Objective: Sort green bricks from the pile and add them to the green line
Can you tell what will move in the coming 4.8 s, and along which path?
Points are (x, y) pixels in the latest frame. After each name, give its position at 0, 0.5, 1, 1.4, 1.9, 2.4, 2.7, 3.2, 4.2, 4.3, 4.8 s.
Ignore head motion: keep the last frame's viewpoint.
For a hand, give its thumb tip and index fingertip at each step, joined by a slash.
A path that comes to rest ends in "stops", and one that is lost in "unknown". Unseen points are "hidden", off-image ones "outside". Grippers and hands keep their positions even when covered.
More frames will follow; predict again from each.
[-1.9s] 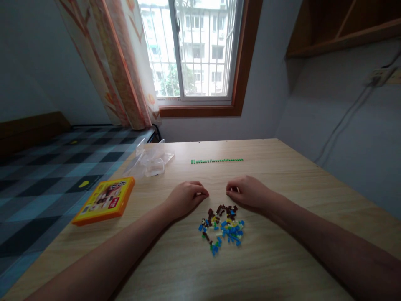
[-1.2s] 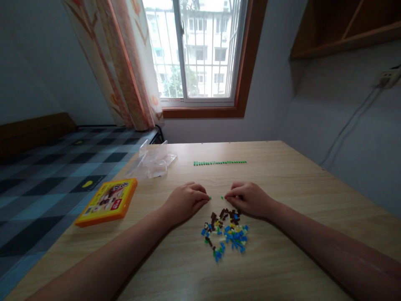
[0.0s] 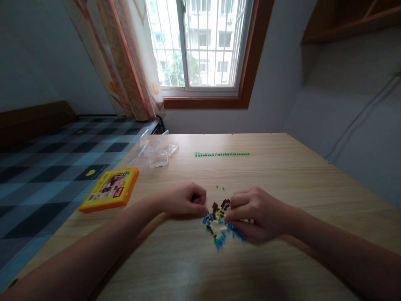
small green brick: hidden hidden hidden (216, 226) (213, 225) (259, 163) (256, 156) (252, 152) stops
left hand: (209, 211)/(197, 210) (209, 232)/(196, 218) (213, 217)/(194, 213) (213, 208)/(194, 208) (211, 202)/(194, 204) (209, 192)/(193, 199) (209, 190)/(192, 196) (209, 192)/(192, 195) (210, 198)/(193, 197) (209, 201)/(193, 199) (210, 204)/(195, 201)
right hand: (235, 225)/(228, 227) (235, 236)/(223, 242) (224, 232)/(222, 237) (218, 229)/(220, 234) (214, 228)/(217, 231) (257, 163)/(257, 165) (255, 157)/(254, 158) (251, 153)/(250, 154) (253, 154)/(252, 154) (253, 155)/(254, 154) (240, 171)/(239, 169)

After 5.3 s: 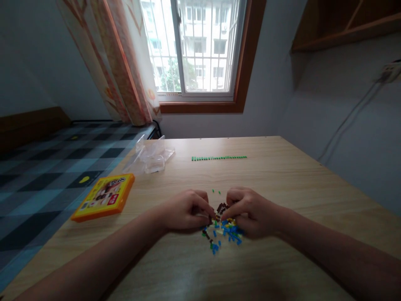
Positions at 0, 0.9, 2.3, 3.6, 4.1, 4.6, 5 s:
small green brick: (214, 220) (210, 203) (207, 195) (201, 186) stops
left hand: (209, 225)/(217, 221) (200, 202)/(209, 205) (202, 195)/(209, 197) (195, 190)/(203, 183) stops
right hand: (238, 218)/(222, 224) (229, 224)/(215, 226) (222, 192)/(219, 195) (238, 219)/(230, 225) (233, 219)/(227, 222) (230, 219)/(230, 223) (231, 220)/(229, 224)

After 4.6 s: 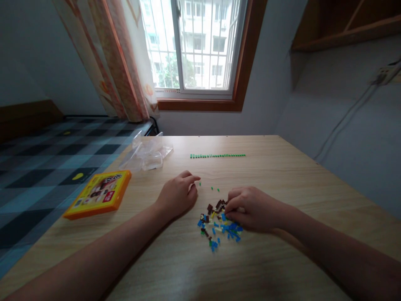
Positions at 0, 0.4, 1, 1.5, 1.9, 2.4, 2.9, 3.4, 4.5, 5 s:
small green brick: (226, 213) (226, 216) (248, 170) (248, 156) stops
left hand: (194, 186)/(201, 181) (193, 186)/(200, 181) (191, 185)/(198, 176) (189, 183)/(194, 169) (191, 185)/(197, 172) (190, 185)/(197, 172) (194, 183)/(200, 175) (217, 233)/(233, 234) (198, 190)/(209, 191) (196, 188)/(207, 188)
right hand: (229, 217)/(229, 220) (229, 218)/(227, 221) (249, 171)/(248, 172) (249, 157)/(248, 157) (247, 155)/(247, 155) (247, 155)/(246, 155) (249, 153)/(250, 152) (251, 157)/(250, 163) (240, 230)/(240, 237) (241, 228)/(236, 234)

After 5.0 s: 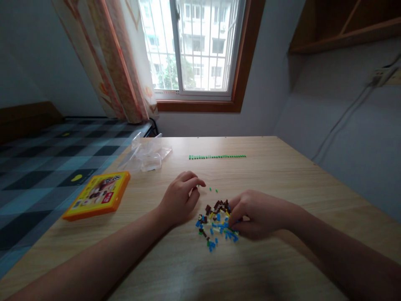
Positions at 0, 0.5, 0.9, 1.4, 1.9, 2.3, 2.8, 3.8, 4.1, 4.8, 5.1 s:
small green brick: hidden (228, 226) (223, 212) (220, 181) (205, 182) (204, 185) stops
small green brick: hidden hidden hidden (201, 233) (201, 233) (201, 233) (201, 233) (201, 233) (201, 233) (201, 233) (195, 225)
left hand: (194, 189)/(205, 189) (195, 188)/(204, 188) (189, 182)/(196, 181) (196, 185)/(199, 183) (196, 185)/(199, 184) (195, 185)/(198, 187) (196, 186)/(198, 188) (197, 185)/(198, 185) (203, 194)/(190, 202) (199, 234)/(187, 226) (190, 225)/(188, 224)
right hand: (239, 228)/(234, 234) (235, 229)/(234, 235) (228, 214)/(226, 217) (222, 180)/(221, 182) (208, 180)/(204, 181) (209, 183)/(206, 185) (211, 184)/(206, 186) (211, 181)/(203, 181) (214, 172)/(209, 172) stops

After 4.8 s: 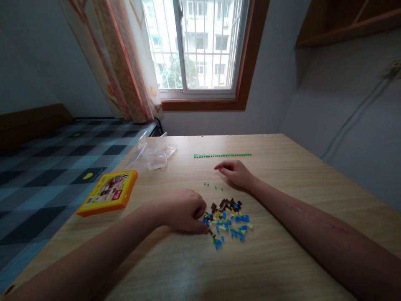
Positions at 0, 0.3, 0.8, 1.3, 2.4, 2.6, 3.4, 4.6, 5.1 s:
small green brick: (207, 231) (201, 222) (200, 193) (201, 186) stops
small green brick: (215, 241) (215, 241) (215, 241) (215, 241) (215, 241) (214, 242) (206, 235) (198, 186) (196, 184)
left hand: (205, 231)/(193, 223) (196, 222)/(194, 221) (198, 192)/(199, 195) (198, 186)/(201, 189) (207, 241)/(196, 251) (212, 240)/(198, 248) (198, 238)/(186, 244) (195, 189)/(192, 194) (195, 182)/(191, 189)

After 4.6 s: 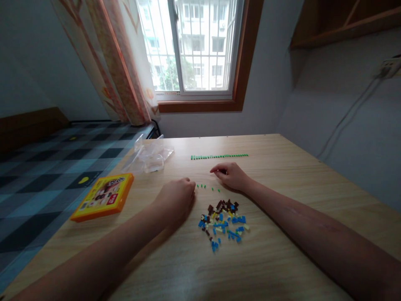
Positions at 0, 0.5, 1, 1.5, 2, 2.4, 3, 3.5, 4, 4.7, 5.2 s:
left hand: (192, 192)/(189, 197) (192, 184)/(189, 191) (191, 188)/(192, 192) (189, 184)/(190, 185) (197, 188)/(197, 192) (208, 205)/(209, 210) (212, 218)/(216, 220) (213, 215)/(216, 217) (203, 194)/(208, 194) (198, 188)/(204, 188) (196, 186)/(202, 187)
right hand: (216, 173)/(211, 174) (217, 173)/(211, 173) (217, 172)/(212, 172) (221, 173)/(214, 172) (232, 197)/(229, 196) (242, 211)/(237, 213) (243, 209)/(242, 213) (245, 214)/(242, 217) (242, 209)/(239, 210) (246, 214)/(242, 217) (244, 216)/(247, 221)

